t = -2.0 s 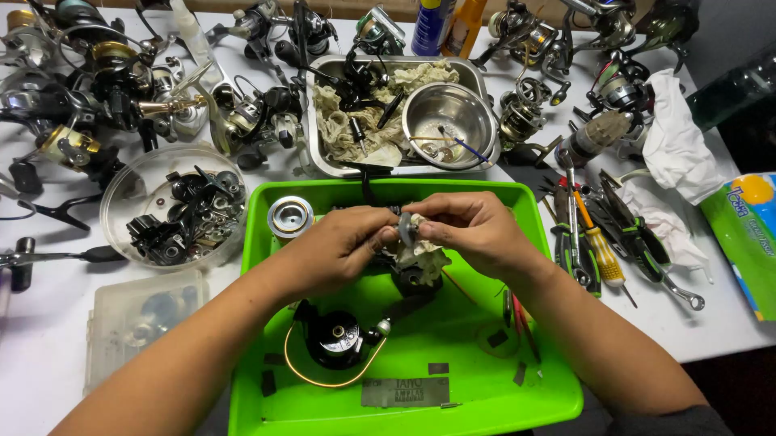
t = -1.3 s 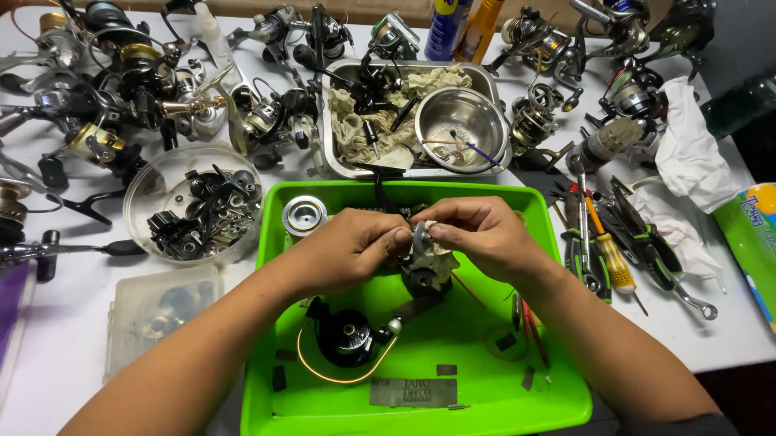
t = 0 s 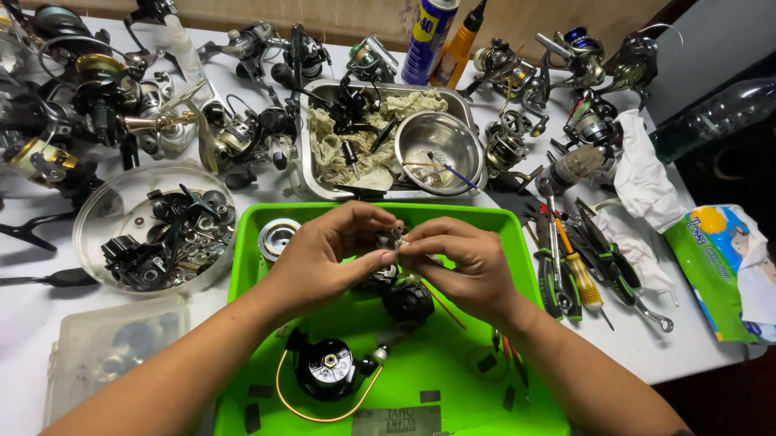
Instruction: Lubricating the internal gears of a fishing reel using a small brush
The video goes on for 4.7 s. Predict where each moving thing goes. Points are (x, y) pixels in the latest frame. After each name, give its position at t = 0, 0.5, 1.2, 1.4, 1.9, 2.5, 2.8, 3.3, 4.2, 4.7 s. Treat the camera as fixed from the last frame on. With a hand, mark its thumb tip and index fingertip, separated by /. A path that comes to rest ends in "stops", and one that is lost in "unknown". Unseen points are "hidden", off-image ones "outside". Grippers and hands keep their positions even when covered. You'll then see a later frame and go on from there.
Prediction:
small silver gear: (393, 237) (382, 233) (384, 238) (384, 236) (373, 216) (383, 225) (388, 229) (390, 237) (394, 244) (394, 250)
crumpled stained tissue: (410, 249) (421, 242) (422, 248) (434, 251) (461, 364) (468, 389) stops
thin orange-brown stick brush: (444, 306) (444, 306) (444, 306) (444, 306) (444, 306) (451, 282) (522, 222) (463, 218) (450, 215) (445, 219)
left hand: (391, 259)/(395, 218) (388, 254)/(384, 188) (389, 260)/(386, 197) (389, 258)/(385, 197) (375, 234)/(370, 188) (379, 243)/(387, 204) (382, 249)/(391, 209) (387, 256)/(397, 221) (387, 258)/(400, 222) (386, 261)/(402, 228)
right hand: (402, 261)/(401, 254) (427, 242)/(409, 217) (423, 234)/(417, 229) (430, 237)/(422, 227) (462, 347)/(453, 331) (460, 301)/(466, 299) (496, 244)/(499, 234) (433, 231)/(439, 222) (422, 225)/(432, 221) (418, 231)/(426, 223)

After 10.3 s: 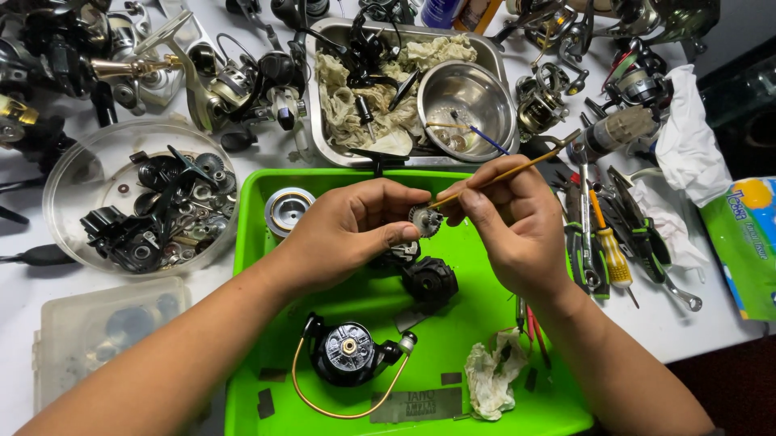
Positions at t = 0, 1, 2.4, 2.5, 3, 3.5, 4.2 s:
small silver gear: (424, 220) (424, 223) (422, 224) (418, 221) (413, 217) (409, 222) (407, 224)
thin orange-brown stick brush: (495, 179) (485, 184) (536, 163) (529, 167) (502, 182) (497, 184) (501, 179)
left hand: (418, 234)/(429, 201) (414, 231)/(428, 198) (414, 249)/(400, 218) (413, 246)/(400, 216) (411, 244)/(417, 190) (417, 247)/(421, 203) (416, 251)/(420, 205)
right hand: (467, 192)/(473, 186) (457, 201)/(463, 193) (506, 181)/(507, 170) (497, 187)/(500, 173) (472, 203)/(474, 196) (475, 203)/(478, 190) (472, 202)/(480, 185)

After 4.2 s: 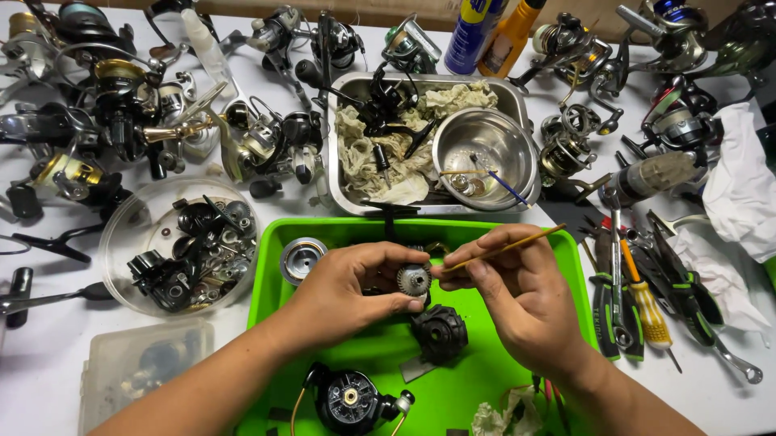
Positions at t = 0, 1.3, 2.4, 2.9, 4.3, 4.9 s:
small silver gear: (413, 280) (405, 266) (407, 266) (414, 275) (415, 284) (417, 287)
thin orange-brown stick brush: (502, 249) (496, 299) (458, 302) stops
small yellow-handled brush: (460, 173) (460, 173) (506, 146) (560, 240) (512, 288) (512, 291)
left hand: (420, 308)/(428, 261) (413, 291)/(419, 249) (414, 292)/(422, 244) (425, 305)/(433, 254) (422, 314)/(429, 264) (424, 318)/(430, 268)
right hand: (475, 267)/(484, 250) (505, 345)/(492, 310) (508, 136)/(505, 135) (512, 259)/(530, 246) (462, 292)/(483, 287) (464, 294)/(485, 291)

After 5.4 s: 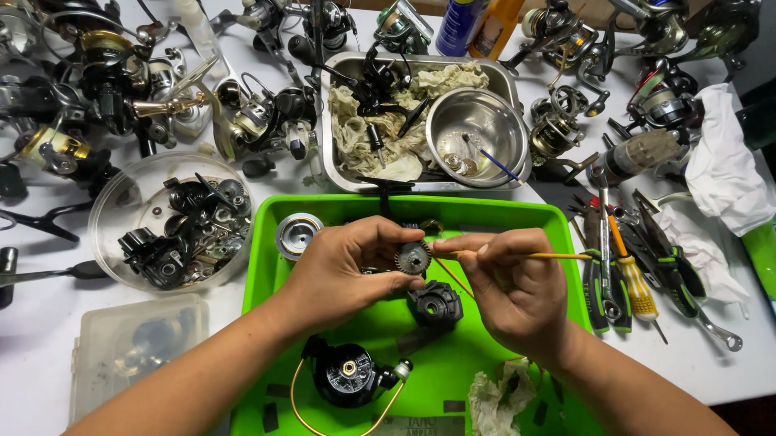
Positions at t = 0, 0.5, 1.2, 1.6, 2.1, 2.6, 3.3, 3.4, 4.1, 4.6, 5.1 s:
small yellow-handled brush: (512, 254) (508, 258) (508, 252) (496, 252) (508, 255) (501, 265) (510, 264) (510, 263) (500, 267) (510, 266) (493, 270)
right hand: (466, 262)/(489, 258) (463, 264)/(486, 259) (463, 259)/(484, 255) (452, 260)/(473, 256) (464, 263)/(486, 259) (454, 267)/(473, 264) (466, 266)/(488, 264) (463, 266)/(485, 264) (457, 271)/(477, 268) (463, 271)/(486, 270) (450, 273)/(470, 281)

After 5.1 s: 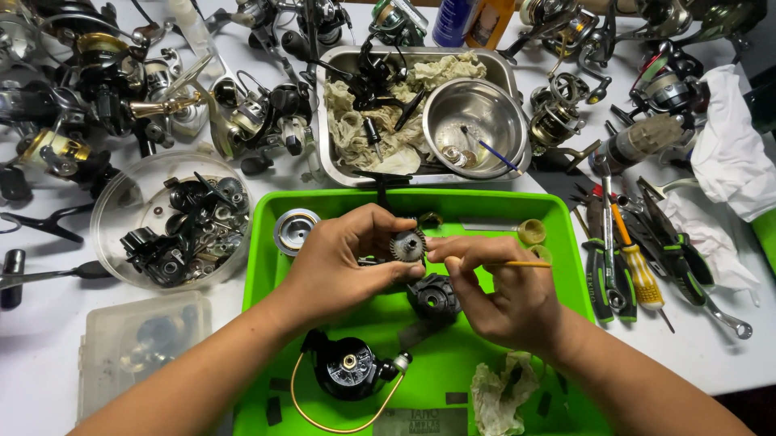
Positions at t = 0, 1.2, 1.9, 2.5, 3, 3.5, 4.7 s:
small silver gear: (409, 246) (405, 239) (407, 248) (406, 243) (402, 241) (405, 242) (401, 230)
left hand: (420, 273)/(415, 225) (415, 265)/(411, 220) (414, 273)/(413, 227) (416, 270)/(412, 223) (414, 266)/(408, 221) (415, 266)/(410, 220) (409, 257)/(404, 209)
right hand: (446, 264)/(466, 272) (448, 257)/(469, 252) (435, 259)/(448, 269) (438, 253)/(456, 261) (435, 263)/(448, 271) (437, 255)/(457, 263) (439, 264)/(455, 274)

